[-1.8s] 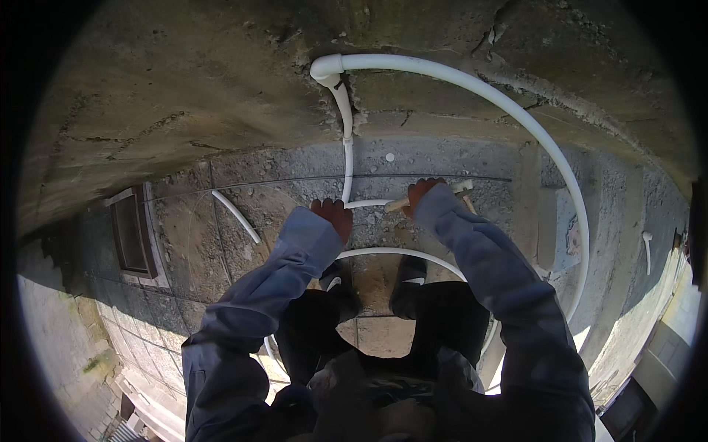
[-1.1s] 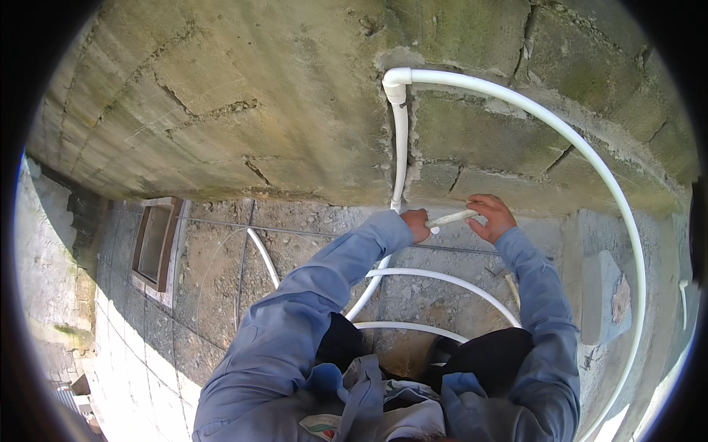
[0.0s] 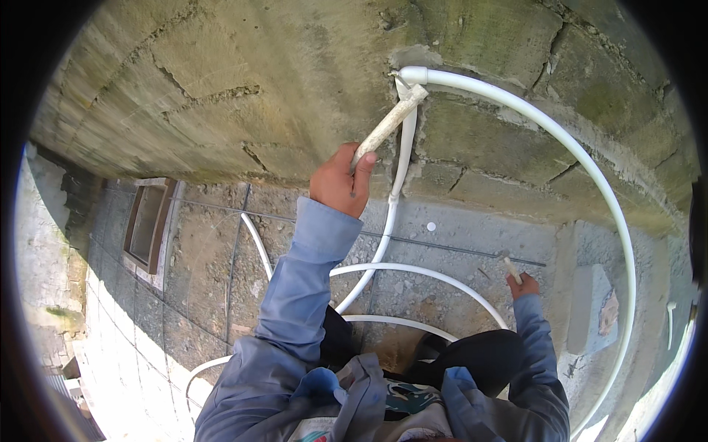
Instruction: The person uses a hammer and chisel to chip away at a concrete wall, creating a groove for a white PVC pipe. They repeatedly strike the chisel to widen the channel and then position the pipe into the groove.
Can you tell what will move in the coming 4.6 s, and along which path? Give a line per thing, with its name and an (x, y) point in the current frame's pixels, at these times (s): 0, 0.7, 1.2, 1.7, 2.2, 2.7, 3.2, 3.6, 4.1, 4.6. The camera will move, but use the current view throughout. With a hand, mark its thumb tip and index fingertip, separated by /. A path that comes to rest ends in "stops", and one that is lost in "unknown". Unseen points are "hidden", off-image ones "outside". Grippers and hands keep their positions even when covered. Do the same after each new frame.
hammer with wooden handle: (512, 271) (444, 168) (470, 157) (461, 188) (483, 182) (506, 163) (475, 160) (479, 166) (473, 162) (495, 194)
chisel with white pipe handle: (385, 129) (361, 163) (399, 198) (403, 211) (382, 151) (383, 122) (374, 120) (378, 112) (377, 116) (384, 119)
left hand: (371, 155)/(360, 153) (343, 180)/(368, 210) (368, 204)/(375, 243) (380, 198)/(386, 237) (369, 185)/(366, 174) (378, 157)/(364, 145) (363, 154)/(354, 143) (362, 149)/(352, 137) (360, 148)/(349, 133) (370, 151)/(358, 136)
right hand: (509, 277)/(519, 283) (439, 184)/(436, 198) (455, 182)/(450, 184) (468, 190)/(472, 181) (477, 197)/(483, 184) (500, 183)/(487, 194) (478, 182)/(474, 198) (481, 190)/(477, 204) (476, 183)/(469, 198) (478, 197)/(468, 179)

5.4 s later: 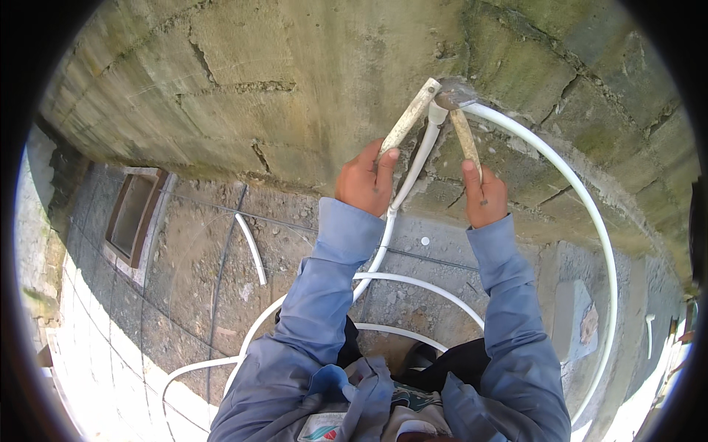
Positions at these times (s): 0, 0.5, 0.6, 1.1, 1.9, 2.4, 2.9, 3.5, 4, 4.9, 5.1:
hammer with wooden handle: (464, 133) (507, 179) (504, 177) (544, 179) (515, 164) (549, 197) (478, 137) (539, 153) (471, 126) (459, 130) (487, 111)
chisel with white pipe handle: (406, 122) (421, 148) (416, 139) (419, 137) (421, 127) (421, 126) (423, 121) (416, 117) (401, 102) (417, 126) (400, 116)
left hand: (394, 152)/(386, 145) (404, 176)/(393, 161) (401, 168)/(388, 152) (406, 165)/(392, 150) (410, 161)/(393, 145) (416, 157)/(392, 143) (418, 148)/(392, 135) (409, 142)/(390, 142) (389, 130)/(378, 138) (416, 146)/(391, 154) (394, 146)/(378, 155)
right hand: (466, 164)/(470, 185) (502, 205)/(485, 226) (499, 202)/(481, 223) (530, 195)/(495, 189) (499, 186)/(468, 199) (516, 193)/(482, 197) (485, 168)/(470, 187) (504, 172)/(476, 173) (483, 165)/(468, 173) (473, 163)/(471, 176) (492, 161)/(481, 186)

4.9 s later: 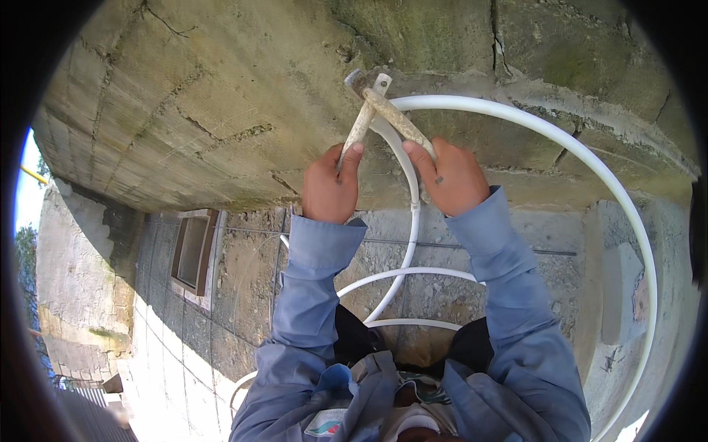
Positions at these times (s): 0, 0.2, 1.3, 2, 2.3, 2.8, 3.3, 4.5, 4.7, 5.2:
hammer with wooden handle: (391, 114) (395, 87) (404, 150) (398, 127) (356, 127) (382, 115) (368, 126) (309, 172) (351, 167) (442, 205)
chisel with white pipe handle: (361, 124) (346, 120) (349, 105) (338, 99) (335, 103) (342, 95) (340, 100) (342, 121) (353, 124) (361, 123)
left hand: (358, 144)/(351, 155) (343, 149)/(345, 159) (345, 128)/(334, 143) (328, 116)/(310, 139) (327, 116)/(309, 141) (322, 115)/(310, 138) (321, 115)/(317, 131) (327, 146)/(315, 144) (336, 153)/(321, 155) (348, 148)/(329, 158)
right hand: (408, 141)/(429, 153) (406, 135)/(430, 161) (401, 213)/(399, 216) (359, 177)/(358, 183) (343, 172)/(349, 185) (338, 183)/(345, 188) (346, 180)/(359, 183) (318, 227)/(329, 218) (340, 215)/(346, 210) (375, 211)/(367, 211)

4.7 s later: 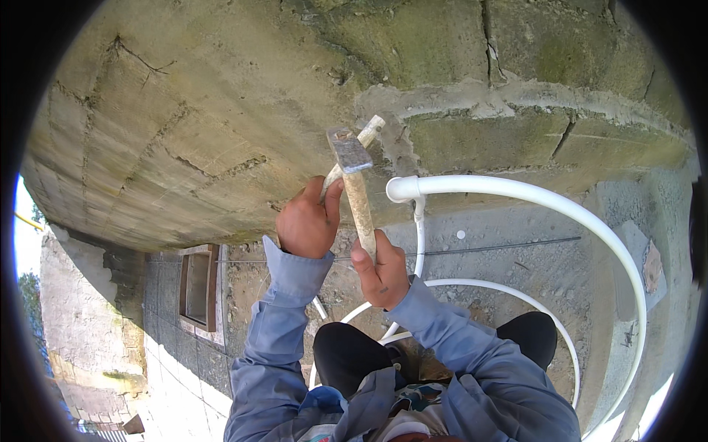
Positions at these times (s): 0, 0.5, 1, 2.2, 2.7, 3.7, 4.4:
hammer with wooden handle: (357, 199) (457, 227) (397, 174) (380, 169) (362, 178) (362, 166) (366, 164)
left hand: (339, 186)/(324, 190) (350, 179)/(332, 191) (347, 175)/(331, 184) (343, 170)/(332, 184) (339, 168)/(332, 185) (335, 163)/(333, 184) (335, 160)/(336, 185)
right hand: (355, 250)/(358, 242) (391, 243)/(380, 241) (381, 221)/(379, 233) (375, 213)/(383, 221) (360, 227)/(376, 234) (359, 217)/(380, 224) (364, 215)/(384, 222)

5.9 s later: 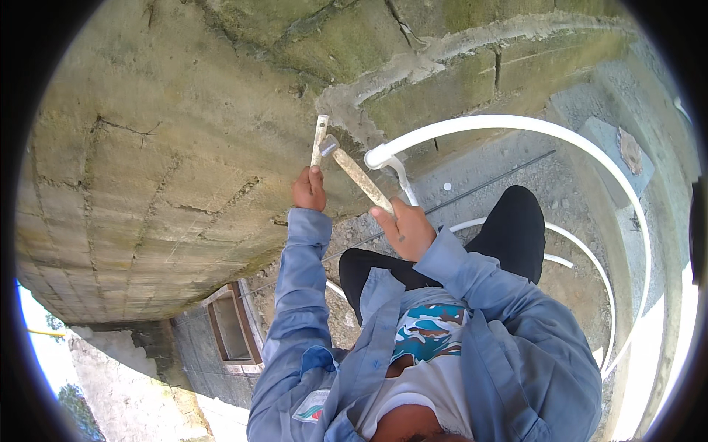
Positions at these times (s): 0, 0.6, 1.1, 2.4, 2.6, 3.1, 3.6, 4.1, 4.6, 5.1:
hammer with wooden handle: (356, 176) (377, 211) (386, 198) (393, 189) (355, 174) (362, 203) (355, 163) (335, 173) (349, 163) (337, 180)
left hand: (313, 166)/(319, 179) (329, 160)/(319, 176) (326, 170)/(314, 177) (313, 167)/(301, 174) (314, 167)/(302, 175) (315, 168)/(304, 176) (314, 165)/(306, 174) (310, 166)/(305, 173) stops
right hand: (374, 214)/(391, 219) (400, 243)/(410, 242) (403, 237)/(409, 242) (368, 197)/(374, 196) (362, 195)/(371, 196) (356, 207)/(365, 202) (355, 193)/(367, 194) (346, 203)/(360, 201) (352, 198)/(365, 197) (352, 210)/(367, 210)

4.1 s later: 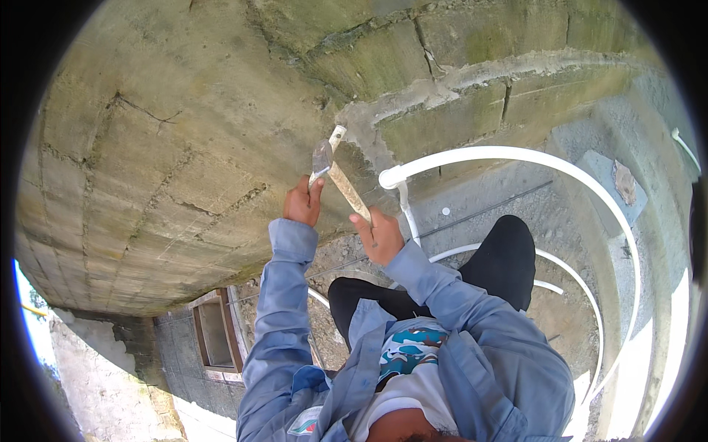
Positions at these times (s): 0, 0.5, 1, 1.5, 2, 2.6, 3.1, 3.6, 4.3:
hammer with wooden handle: (344, 188) (357, 180) (345, 195) (433, 202) (433, 192) (380, 154) (411, 144) (430, 139) (412, 141)
chisel with white pipe handle: (326, 152) (324, 156) (322, 150) (361, 125) (340, 149) (341, 133) (338, 132) (338, 129) (332, 128)
left hand: (318, 179)/(311, 186) (315, 180)/(311, 188) (316, 175)/(314, 187) (352, 156)/(336, 168) (335, 175)/(320, 183) (342, 160)/(325, 175) (336, 153)/(317, 171) (332, 148)/(312, 170) (322, 145)/(302, 170)
right hand: (352, 218)/(365, 219) (358, 214)/(370, 215) (358, 226)/(371, 228) (439, 244)/(440, 248) (439, 233)/(437, 243) (388, 171)/(372, 203) (393, 171)/(379, 198) (386, 171)/(372, 198) (378, 176)/(367, 202)

